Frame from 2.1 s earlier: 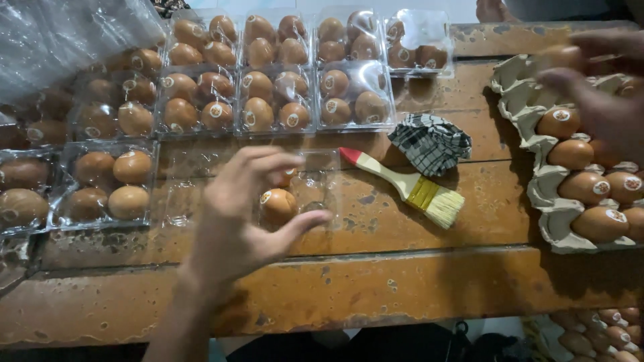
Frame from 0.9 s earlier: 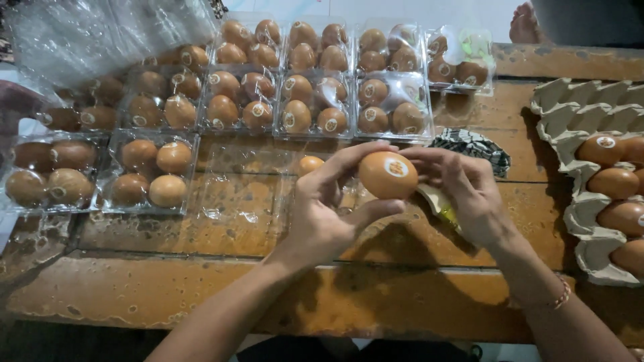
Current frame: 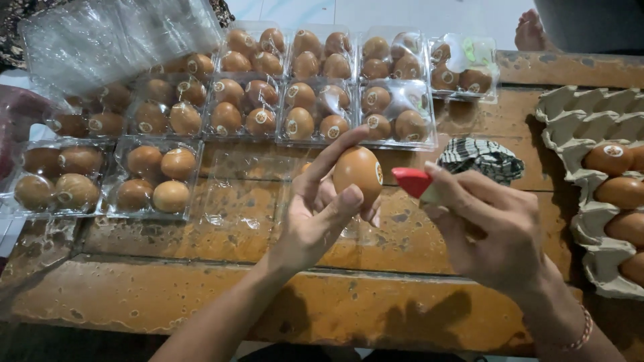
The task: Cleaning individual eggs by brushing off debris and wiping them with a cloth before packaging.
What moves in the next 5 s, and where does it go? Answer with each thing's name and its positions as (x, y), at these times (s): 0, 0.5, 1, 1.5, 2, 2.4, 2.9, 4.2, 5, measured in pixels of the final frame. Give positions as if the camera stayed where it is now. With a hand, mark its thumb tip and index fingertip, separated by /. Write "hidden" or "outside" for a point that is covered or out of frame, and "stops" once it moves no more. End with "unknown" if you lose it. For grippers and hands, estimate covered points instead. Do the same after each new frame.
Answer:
brown egg with sticker: (358, 175) (364, 180) (367, 183) (370, 187) (369, 167) (388, 182) (401, 196) (393, 196) (399, 190)
wooden paintbrush with red tip: (435, 193) (457, 197) (453, 199) (457, 201) (448, 156) (535, 180) (547, 188) (531, 178) (510, 237)
left hand: (356, 193)/(363, 131) (361, 198)/(373, 140) (366, 201)/(377, 142) (373, 208)/(382, 148) (366, 189)/(376, 138) (384, 201)/(390, 153) (393, 213)/(407, 168) (395, 212)/(410, 171) (378, 194)/(403, 169)
right hand: (432, 200)/(430, 168) (431, 189)/(425, 179) (430, 188)/(425, 182) (428, 193)/(427, 185) (429, 185)/(435, 163) (469, 178)/(506, 158) (486, 186)/(513, 168) (477, 192)/(500, 163) (461, 228)/(492, 217)

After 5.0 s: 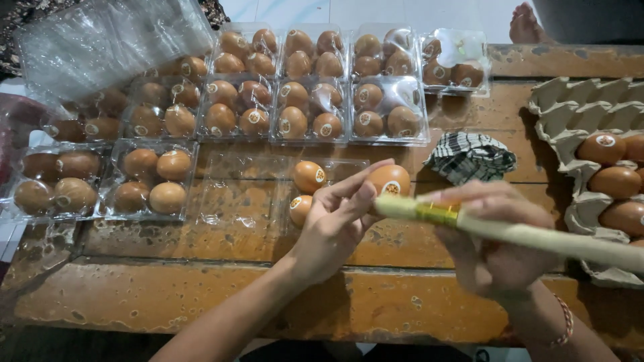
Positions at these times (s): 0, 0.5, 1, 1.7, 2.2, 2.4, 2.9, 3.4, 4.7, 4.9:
brown egg with sticker: (388, 185) (384, 188) (391, 196) (392, 197) (396, 202) (401, 209) (405, 211) (402, 211) (393, 184) (385, 178)
wooden paintbrush with red tip: (493, 227) (504, 210) (521, 212) (510, 218) (542, 176) (497, 213) (538, 180) (539, 158) (506, 210) (474, 243)
left hand: (367, 190)/(393, 165) (365, 188)/(387, 192) (373, 195)/(396, 170) (370, 190)/(404, 173) (392, 210)/(403, 168) (399, 218)/(397, 165) (411, 234)/(402, 189) (415, 237)/(397, 189) (374, 193)/(388, 174) (368, 192)/(381, 169)
right hand: (449, 220)/(477, 208) (459, 211)/(481, 192) (471, 203)/(492, 192) (455, 220)/(466, 199) (480, 188)/(495, 162) (446, 195)/(459, 178) (480, 176)/(499, 152) (476, 172)/(494, 146) (451, 210)/(476, 189) (429, 228)/(442, 219)

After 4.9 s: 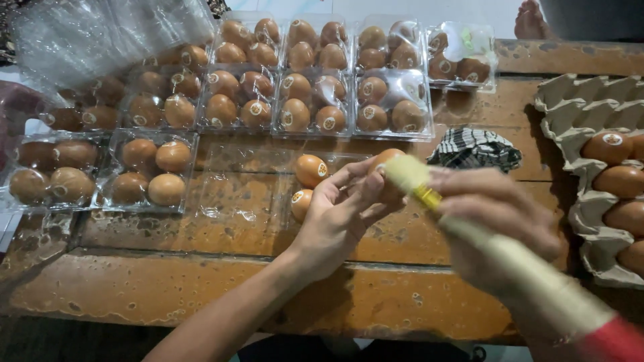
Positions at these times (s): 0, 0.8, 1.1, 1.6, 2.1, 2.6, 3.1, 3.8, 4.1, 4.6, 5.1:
brown egg with sticker: (388, 171) (387, 176) (383, 186) (385, 183) (389, 182) (396, 180) (394, 173) (392, 172) (395, 170) (391, 166) (391, 173)
wooden paintbrush with red tip: (478, 236) (481, 206) (473, 236) (498, 215) (512, 213) (515, 210) (517, 205) (502, 211) (489, 218) (508, 203) (520, 193)
left hand: (371, 184)/(384, 162) (371, 178)/(387, 159) (373, 180)/(395, 159) (382, 189)/(396, 160) (380, 190)/(400, 154) (375, 183)/(395, 153) (372, 179)/(388, 152) (371, 178)/(394, 152) (370, 173)/(408, 162) (366, 170)/(395, 165) (372, 183)/(388, 157)
right hand: (433, 222)/(446, 212) (434, 212)/(443, 191) (426, 216)/(439, 206) (452, 204)/(465, 188) (460, 208)/(473, 185) (461, 206)/(474, 181) (455, 202)/(473, 179) (446, 197)/(461, 181) (435, 211)/(444, 196) (454, 202)/(466, 178) (466, 195)/(485, 172)

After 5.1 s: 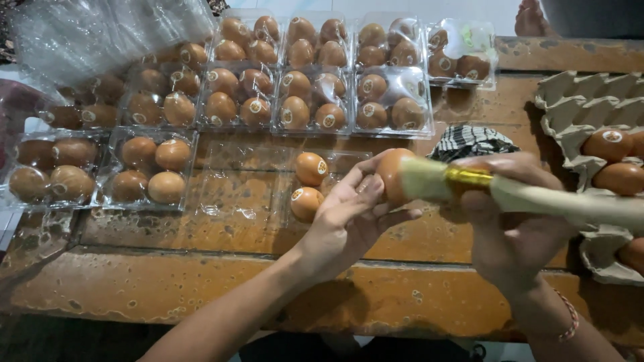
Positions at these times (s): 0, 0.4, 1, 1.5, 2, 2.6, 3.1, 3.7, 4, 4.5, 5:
brown egg with sticker: (395, 175) (400, 177) (400, 182) (399, 176) (393, 178) (400, 181) (408, 187) (402, 184) (402, 183) (406, 194) (407, 185)
wooden paintbrush with red tip: (528, 196) (527, 189) (514, 218) (509, 232) (506, 228) (543, 184) (534, 174) (525, 193) (529, 175) (530, 191) (533, 195)
left hand: (377, 185)/(392, 158) (378, 188)/(392, 158) (381, 191)/(393, 160) (385, 194)/(393, 146) (381, 191)/(395, 146) (393, 204)/(395, 145) (392, 197)/(409, 155) (393, 200)/(407, 157) (388, 194)/(404, 152) (403, 212)/(413, 163) (404, 210)/(407, 157)
right hand: (473, 198)/(493, 174) (474, 194)/(490, 168) (463, 206)/(478, 195) (460, 217)/(477, 199) (454, 223)/(466, 203) (489, 181)/(505, 159) (480, 171)/(493, 150) (473, 197)/(482, 173) (471, 172)/(483, 156) (478, 194)/(491, 166) (479, 196)/(489, 171)

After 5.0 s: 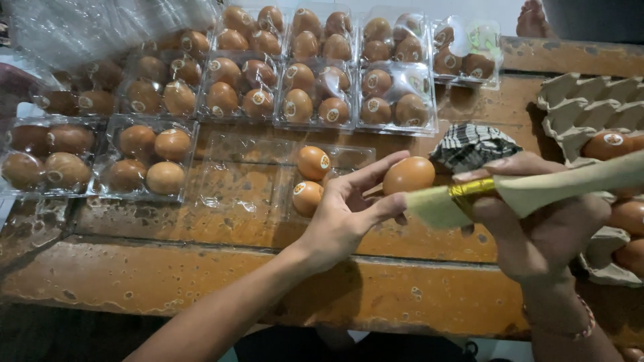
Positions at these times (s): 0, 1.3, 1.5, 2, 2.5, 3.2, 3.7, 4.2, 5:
brown egg with sticker: (409, 179) (412, 185) (411, 180) (409, 186) (410, 187) (395, 173) (397, 178) (398, 178) (390, 180)
wooden paintbrush with red tip: (533, 190) (537, 169) (539, 163) (525, 177) (528, 174) (509, 205) (512, 210) (509, 206) (543, 200)
left hand: (406, 203)/(409, 151) (409, 209)/(414, 159) (409, 203)/(412, 155) (414, 205)/(414, 159) (416, 212)/(414, 162) (389, 185)/(401, 153) (386, 179)/(407, 170) (388, 179)/(407, 159) (386, 178)/(399, 153)
right hand: (480, 190)/(490, 166) (485, 171)/(495, 145) (481, 155)/(501, 136) (472, 171)/(485, 147) (478, 180)/(486, 153) (455, 213)/(466, 187) (467, 213)/(473, 195) (454, 202)/(471, 187) (518, 194)/(487, 198)

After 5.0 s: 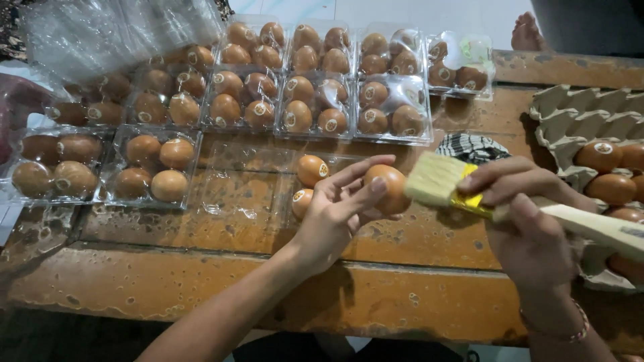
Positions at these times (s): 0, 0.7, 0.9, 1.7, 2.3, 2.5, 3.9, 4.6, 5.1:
brown egg with sticker: (386, 189) (387, 190) (387, 187) (391, 181) (402, 189) (403, 188) (403, 199) (392, 194) (400, 197)
wooden paintbrush with red tip: (533, 208) (515, 239) (527, 208) (514, 194) (525, 211) (523, 198) (535, 205) (521, 236) (524, 224)
left hand: (383, 187)/(396, 162) (380, 183)/(390, 168) (378, 183)/(386, 164) (377, 180)/(393, 152) (386, 192)/(401, 157) (385, 191)/(402, 159) (394, 203)/(407, 173) (390, 201)/(396, 168) (392, 206)/(398, 171)
right hand: (510, 203)/(480, 207) (514, 214)/(471, 244) (540, 195)/(485, 220) (527, 177)/(476, 202) (533, 185)/(500, 220) (534, 181)/(494, 215) (543, 189)/(504, 221) (501, 215)/(484, 244) (522, 205)/(483, 231)

